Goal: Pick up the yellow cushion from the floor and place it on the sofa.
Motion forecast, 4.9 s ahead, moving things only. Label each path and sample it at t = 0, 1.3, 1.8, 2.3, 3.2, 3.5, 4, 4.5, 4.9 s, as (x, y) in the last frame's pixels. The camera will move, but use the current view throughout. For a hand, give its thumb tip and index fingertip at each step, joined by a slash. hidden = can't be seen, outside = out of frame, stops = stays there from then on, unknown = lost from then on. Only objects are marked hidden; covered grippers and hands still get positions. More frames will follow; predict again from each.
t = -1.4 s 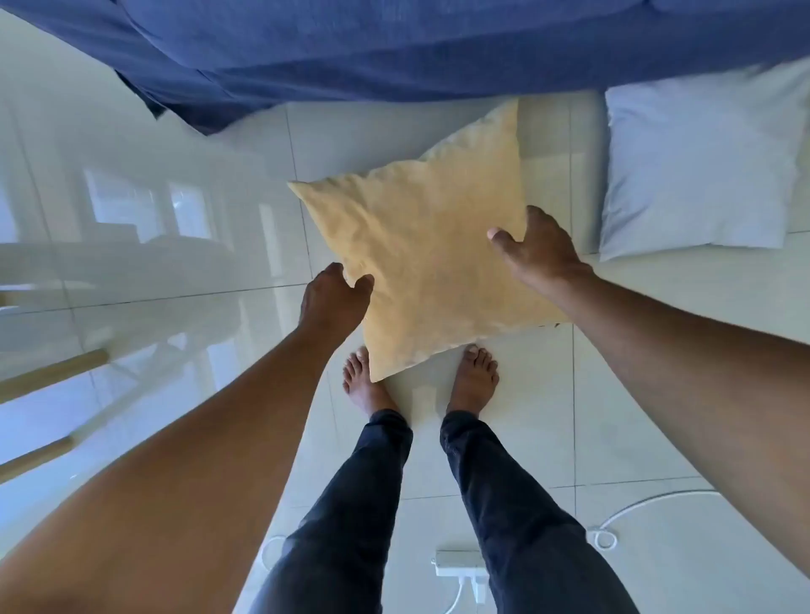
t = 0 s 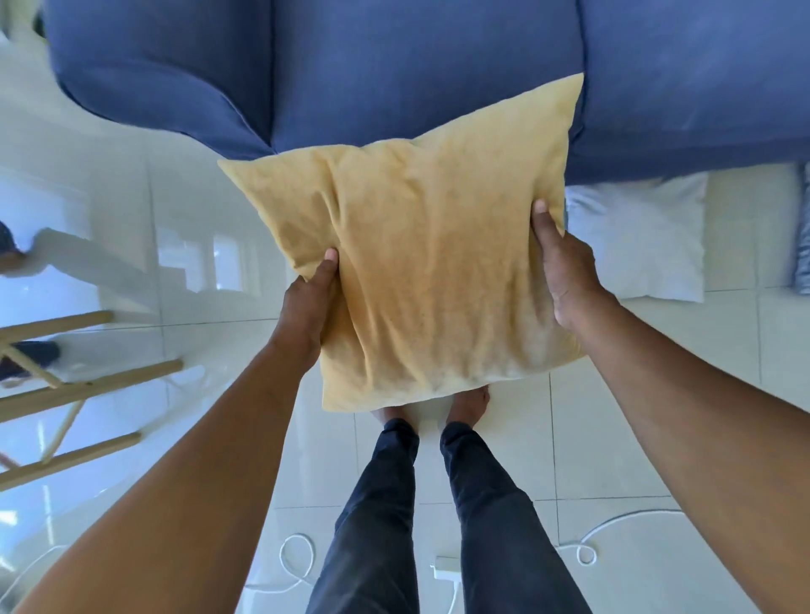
yellow cushion: (433, 263) outside outside outside outside outside outside stops
left hand: (337, 244)/(337, 265) outside outside outside outside outside outside outside outside

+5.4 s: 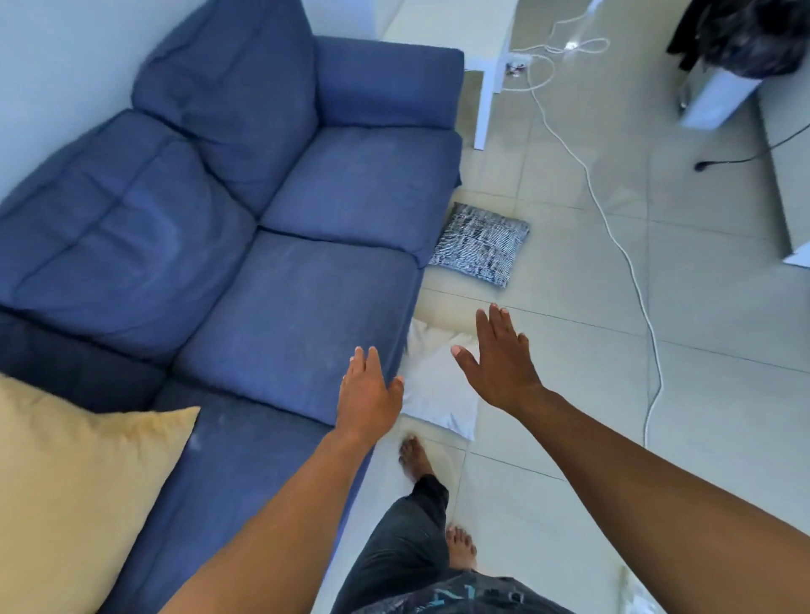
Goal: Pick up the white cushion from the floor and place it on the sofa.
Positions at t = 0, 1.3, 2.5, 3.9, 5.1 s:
white cushion: (437, 377) (437, 377) (485, 331) (254, 253) (202, 276)
left hand: (397, 373)/(366, 345) (417, 356)/(409, 358) (452, 316)/(450, 321) (183, 268)/(181, 267) (128, 284)/(122, 286)
right hand: (459, 341)/(483, 308) (458, 357)/(474, 354) (511, 299)/(521, 312) (254, 197)/(261, 191) (186, 194)/(196, 195)

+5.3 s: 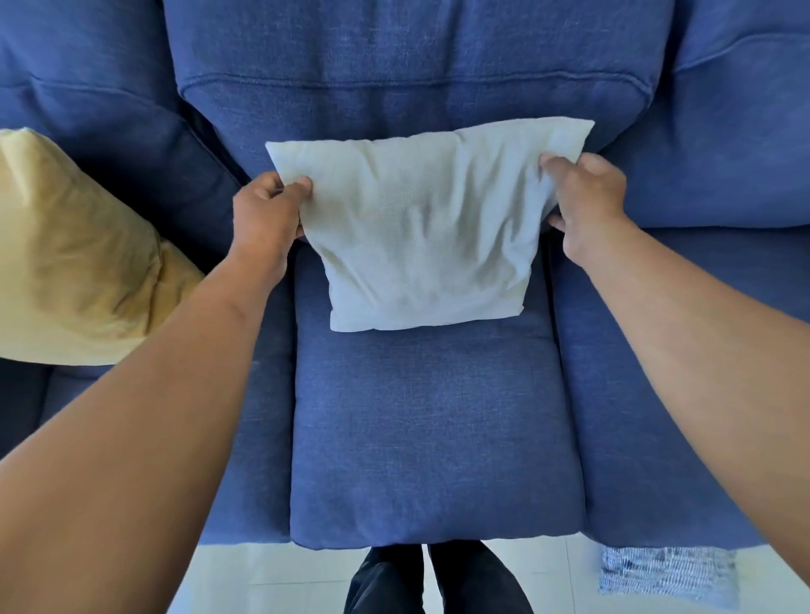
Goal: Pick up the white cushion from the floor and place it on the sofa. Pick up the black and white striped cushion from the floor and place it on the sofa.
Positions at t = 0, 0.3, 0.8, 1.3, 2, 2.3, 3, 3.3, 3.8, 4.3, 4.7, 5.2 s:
white cushion: (428, 225) (424, 226) (421, 244) stops
black and white striped cushion: (667, 571) (667, 571) (667, 571) (667, 571) (667, 571) (667, 571) (667, 571) (667, 571) (728, 578) outside outside outside
left hand: (296, 181)/(298, 182) (274, 181)/(282, 184) (374, 299)/(364, 278) (705, 489)/(670, 403) outside outside (745, 547)/(725, 517) (690, 493)/(669, 472) (743, 532)/(719, 521) outside outside outside
right hand: (549, 159)/(555, 167) (551, 163)/(556, 169) (593, 268)/(604, 271) (806, 528)/outside outside outside outside (712, 575)/(695, 591) outside outside outside outside

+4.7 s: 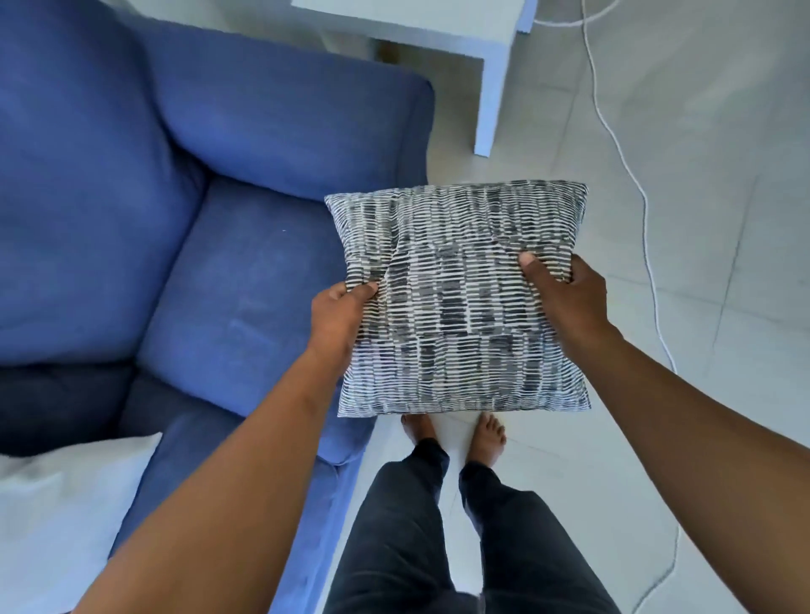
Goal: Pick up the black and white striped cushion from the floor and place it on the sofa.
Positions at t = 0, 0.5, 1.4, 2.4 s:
black and white striped cushion: (458, 300) (277, 278) (102, 227) (84, 219)
left hand: (374, 291)/(375, 293) (201, 317)/(202, 320) (100, 300)/(80, 302) (16, 295)/(21, 299)
right hand: (523, 253)/(531, 258) (295, 215)/(310, 205) (146, 183)/(139, 165) (82, 130)/(81, 119)

